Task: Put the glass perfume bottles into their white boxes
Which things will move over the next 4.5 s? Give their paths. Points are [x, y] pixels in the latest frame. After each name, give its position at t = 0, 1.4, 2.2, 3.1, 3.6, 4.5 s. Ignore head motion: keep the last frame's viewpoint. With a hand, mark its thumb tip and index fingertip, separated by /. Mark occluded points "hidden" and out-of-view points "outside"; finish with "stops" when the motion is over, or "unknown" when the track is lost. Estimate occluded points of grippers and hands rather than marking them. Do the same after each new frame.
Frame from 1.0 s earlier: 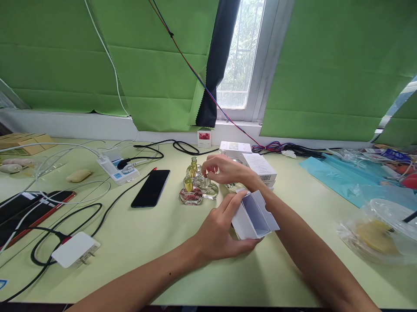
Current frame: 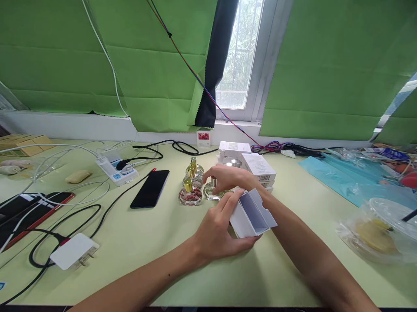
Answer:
white perfume box: [250, 217] [227, 198] [231, 197] [231, 203] stops
clear glass perfume bottle with silver cap: [212, 191] [223, 160] [249, 178] [246, 186] stops
left hand: [256, 236]/[246, 192] [237, 199]/[221, 177] [241, 205]/[227, 178] [241, 210]/[230, 182] stops
right hand: [216, 193]/[204, 186] [222, 153]/[224, 143] [258, 166]/[263, 165] [251, 173]/[255, 171] [250, 175]/[254, 173] [247, 177]/[251, 175]

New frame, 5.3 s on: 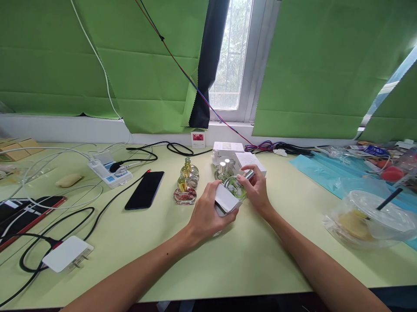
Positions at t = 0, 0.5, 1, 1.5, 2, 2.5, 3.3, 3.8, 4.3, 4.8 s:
white perfume box: [225, 203] [226, 203] [225, 203] [226, 205] [228, 212] [228, 213] [228, 212] [227, 212] stops
clear glass perfume bottle with silver cap: [235, 186] [235, 187] [235, 188] [235, 190] [234, 194] [234, 197] [234, 196] [233, 196] stops
left hand: [236, 208]/[225, 185] [236, 209]/[226, 184] [236, 209]/[225, 184] [236, 211]/[224, 186] [238, 217]/[225, 191] [239, 218]/[226, 194] [240, 218]/[226, 194] [239, 216]/[226, 193] [237, 215]/[226, 192] [237, 214]/[225, 190]
right hand: [238, 175]/[241, 172] [237, 175]/[241, 173] [238, 176]/[240, 174] [235, 179]/[238, 177] [232, 185]/[236, 185] stops

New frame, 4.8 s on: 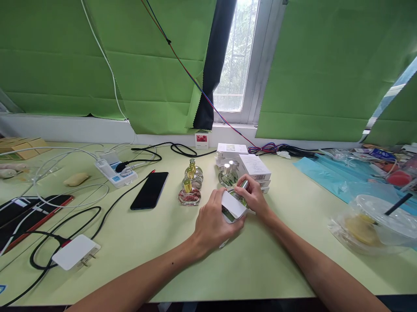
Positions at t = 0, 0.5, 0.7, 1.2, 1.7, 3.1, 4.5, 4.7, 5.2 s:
right hand: [235, 187]/[240, 189] [234, 186]/[239, 188] [234, 187]/[239, 189] [234, 187]/[238, 188] [235, 183]/[238, 186] [244, 175]/[239, 182] [240, 179]/[239, 188] stops

